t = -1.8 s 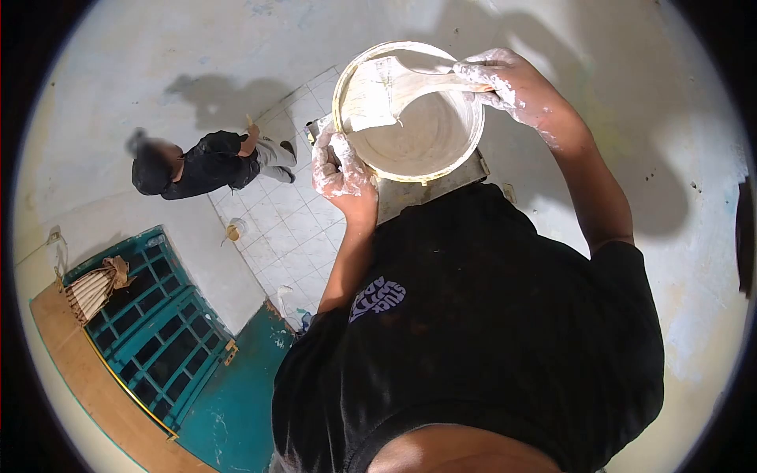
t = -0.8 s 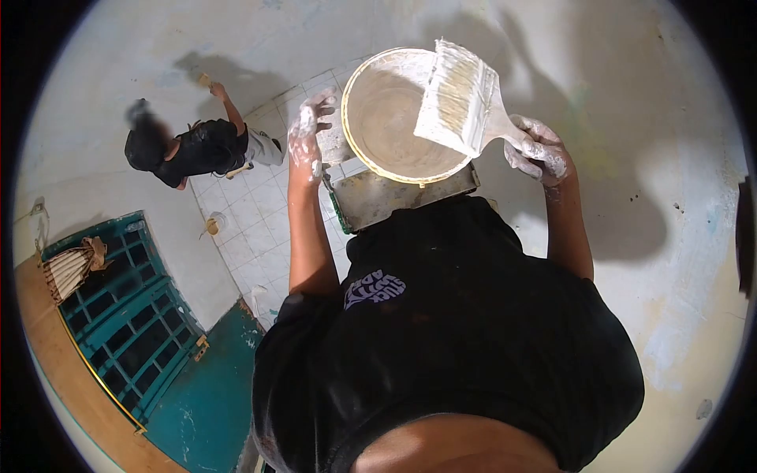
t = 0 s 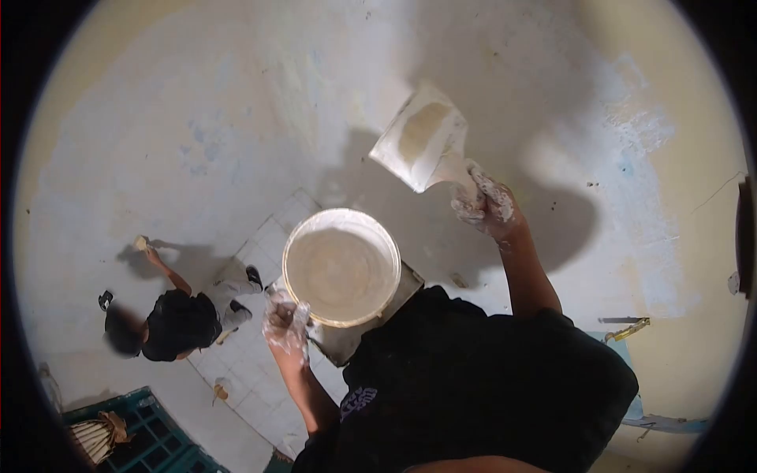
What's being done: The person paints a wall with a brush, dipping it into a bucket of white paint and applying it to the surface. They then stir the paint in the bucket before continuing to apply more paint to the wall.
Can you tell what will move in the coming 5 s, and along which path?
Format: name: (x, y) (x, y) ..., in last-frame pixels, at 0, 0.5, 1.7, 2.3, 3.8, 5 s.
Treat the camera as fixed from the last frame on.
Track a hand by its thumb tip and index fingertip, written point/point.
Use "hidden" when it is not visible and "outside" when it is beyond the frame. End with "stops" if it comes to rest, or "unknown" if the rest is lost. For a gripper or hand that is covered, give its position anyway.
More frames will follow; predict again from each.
wide paint brush: (438, 156) (504, 105) (659, 178) (677, 225) (680, 261) (686, 291)
left hand: (304, 304)/(294, 296) (299, 319)/(287, 311) (299, 258)/(304, 254) (296, 262)/(301, 256) (303, 258)/(308, 248) (305, 253)/(312, 241)
right hand: (479, 176)/(461, 170) (530, 146)/(520, 139) (661, 233)/(670, 219) (670, 273)/(679, 263) (671, 304)/(680, 298) (673, 327)/(679, 323)

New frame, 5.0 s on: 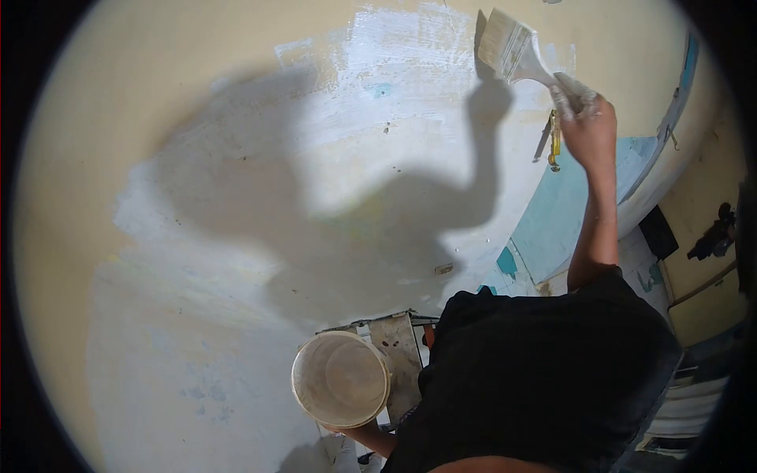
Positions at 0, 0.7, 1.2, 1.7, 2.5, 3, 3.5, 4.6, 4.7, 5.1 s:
wide paint brush: (524, 58) (592, 67) (524, 54) (515, 44) (525, 51) (435, 13) (437, 44) (426, 23) (425, 23) (465, 32)
left hand: (313, 388)/(312, 376) (312, 392)/(311, 380) (312, 398)/(311, 383) (314, 413)/(311, 397) (317, 411)/(314, 398) (317, 410)/(314, 399) (319, 409)/(315, 399) (320, 406)/(315, 400) stops
right hand: (556, 89)/(558, 78) (612, 97)/(617, 95) (549, 89)/(553, 89) (547, 82)/(552, 75) (553, 89)/(560, 84) (494, 60)/(482, 37) (484, 64)/(487, 58) (489, 53)/(480, 38) (490, 56)/(479, 40) (514, 67)/(507, 52)

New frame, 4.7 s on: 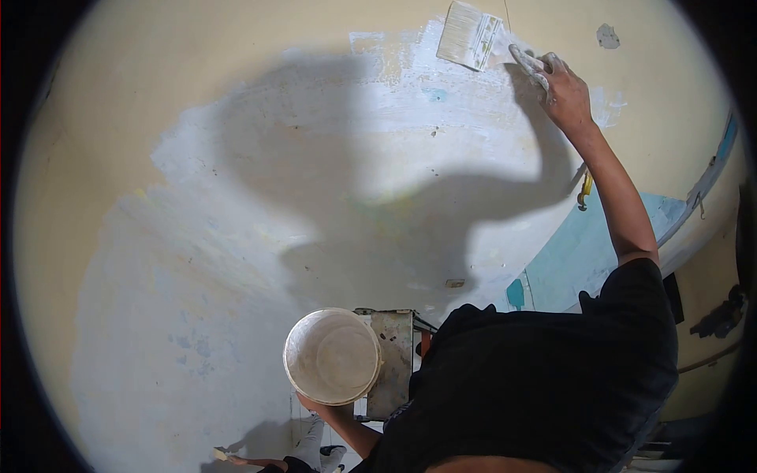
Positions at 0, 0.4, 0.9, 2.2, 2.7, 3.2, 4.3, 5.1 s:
wide paint brush: (490, 43) (525, 59) (490, 42) (609, 108) (577, 83) (664, 129) (666, 130) (392, 84)
left hand: (305, 381)/(301, 374) (309, 378)/(303, 373) (311, 375)/(305, 372) (318, 378)/(312, 375) (316, 373)/(310, 371) (319, 373)/(313, 370) (320, 366)/(315, 365) (316, 373)/(312, 372)
right hand: (543, 86)/(536, 69) (563, 101)/(559, 85) (536, 74)/(537, 55) (628, 130)/(635, 127) (602, 107)/(606, 101) (671, 158)/(677, 154) (673, 156)/(678, 157) (438, 107)/(440, 95)

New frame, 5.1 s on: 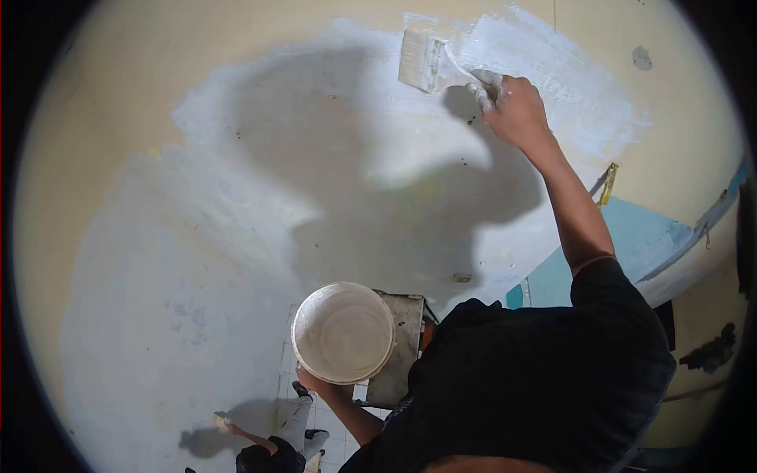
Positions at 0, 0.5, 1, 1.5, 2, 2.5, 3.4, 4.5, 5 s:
wide paint brush: (442, 66) (578, 66) (415, 118) (478, 48) (477, 33) (499, 37) (343, 330) (370, 316) (379, 334)
white paint bucket: (343, 332) (351, 332) (352, 329) (352, 331) (348, 331) (343, 334) (341, 335) (368, 317) (368, 313)
left hand: (319, 352)/(314, 351) (319, 349)/(314, 349) (319, 349)/(314, 349) (319, 351)/(316, 352) (316, 348)/(314, 347) (314, 349)/(307, 340) (333, 371)/(310, 369) (364, 349)/(332, 346) (359, 342)/(332, 336)
right hand: (486, 95)/(487, 84) (607, 104)/(612, 97) (455, 150)/(457, 148) (528, 54)/(528, 43) (527, 61)/(528, 48) (545, 71)/(547, 59) (357, 306)/(353, 303) (379, 293)/(374, 294) (381, 316)/(383, 315)

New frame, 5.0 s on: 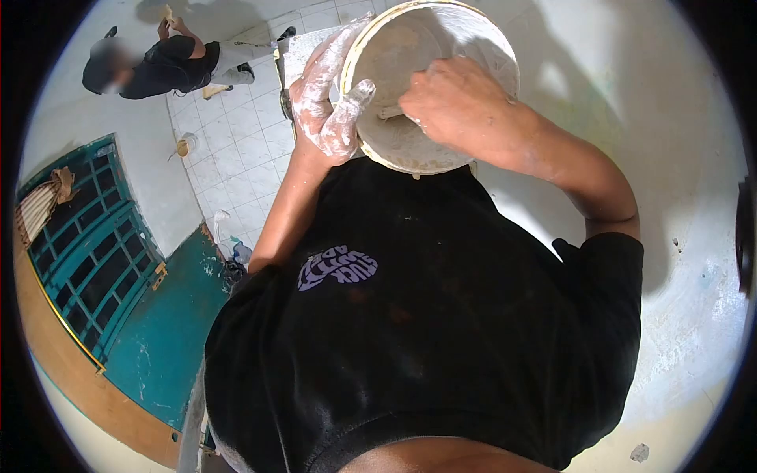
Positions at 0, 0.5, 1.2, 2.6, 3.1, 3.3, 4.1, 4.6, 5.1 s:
wide paint brush: (392, 111) (373, 93) (369, 75) (336, 41) (371, 61) (380, 49) (386, 60) (380, 74) (363, 71)
white paint bucket: (428, 88) (414, 73) (388, 56) (387, 38) (392, 51) (393, 51) (385, 51) (383, 50) (377, 47)
left hand: (367, 86)/(360, 37) (348, 64)/(341, 21) (313, 53)/(304, 20) (326, 59)/(325, 31) (322, 70)/(316, 40) (327, 69)/(327, 38) (317, 70)/(320, 42) (316, 71)/(306, 30) (308, 68)/(307, 38)
right hand: (425, 108)/(428, 109) (398, 80)/(399, 77) (408, 77)/(402, 76) (382, 58)/(381, 55) (422, 59)/(412, 54) (452, 57)/(444, 49) (439, 66)/(433, 64) (427, 68)/(426, 69) (420, 73)/(418, 71)

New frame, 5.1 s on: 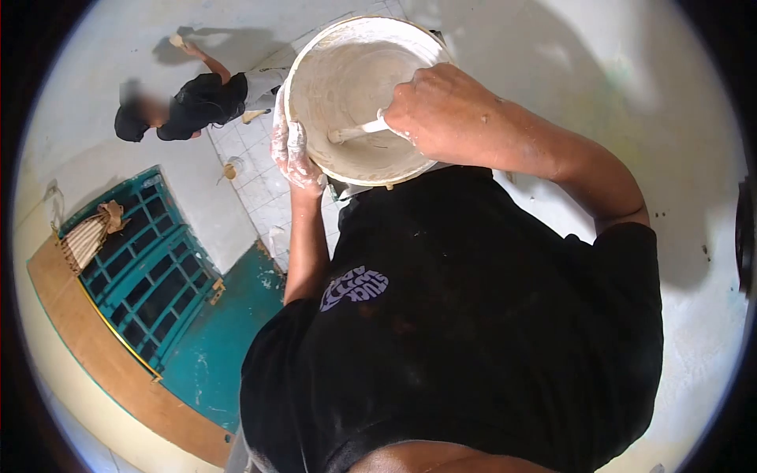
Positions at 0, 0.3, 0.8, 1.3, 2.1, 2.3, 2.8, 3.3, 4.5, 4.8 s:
wide paint brush: (361, 130) (344, 85) (379, 143) (385, 119) (569, 66) (585, 73) (715, 150) hidden hidden hidden
white paint bucket: (370, 101) (376, 93) (370, 109) (365, 108) (389, 96) (378, 111) (381, 108) (384, 104) (385, 103) (389, 99)
left hand: (315, 131)/(303, 110) (309, 120)/(303, 91) (311, 128)/(306, 110) (301, 124)/(286, 101) (325, 39)/(353, 40) (328, 51)/(368, 44) (333, 39)/(364, 32) (343, 47)/(366, 44) (351, 55)/(371, 57) (356, 55)/(373, 60)
right hand: (413, 122)/(413, 118) (401, 91)/(396, 88) (436, 112)/(427, 104) (460, 95)/(439, 80) (600, 157)/(572, 115) (607, 187)/(585, 120) (666, 234)/(687, 221) unknown

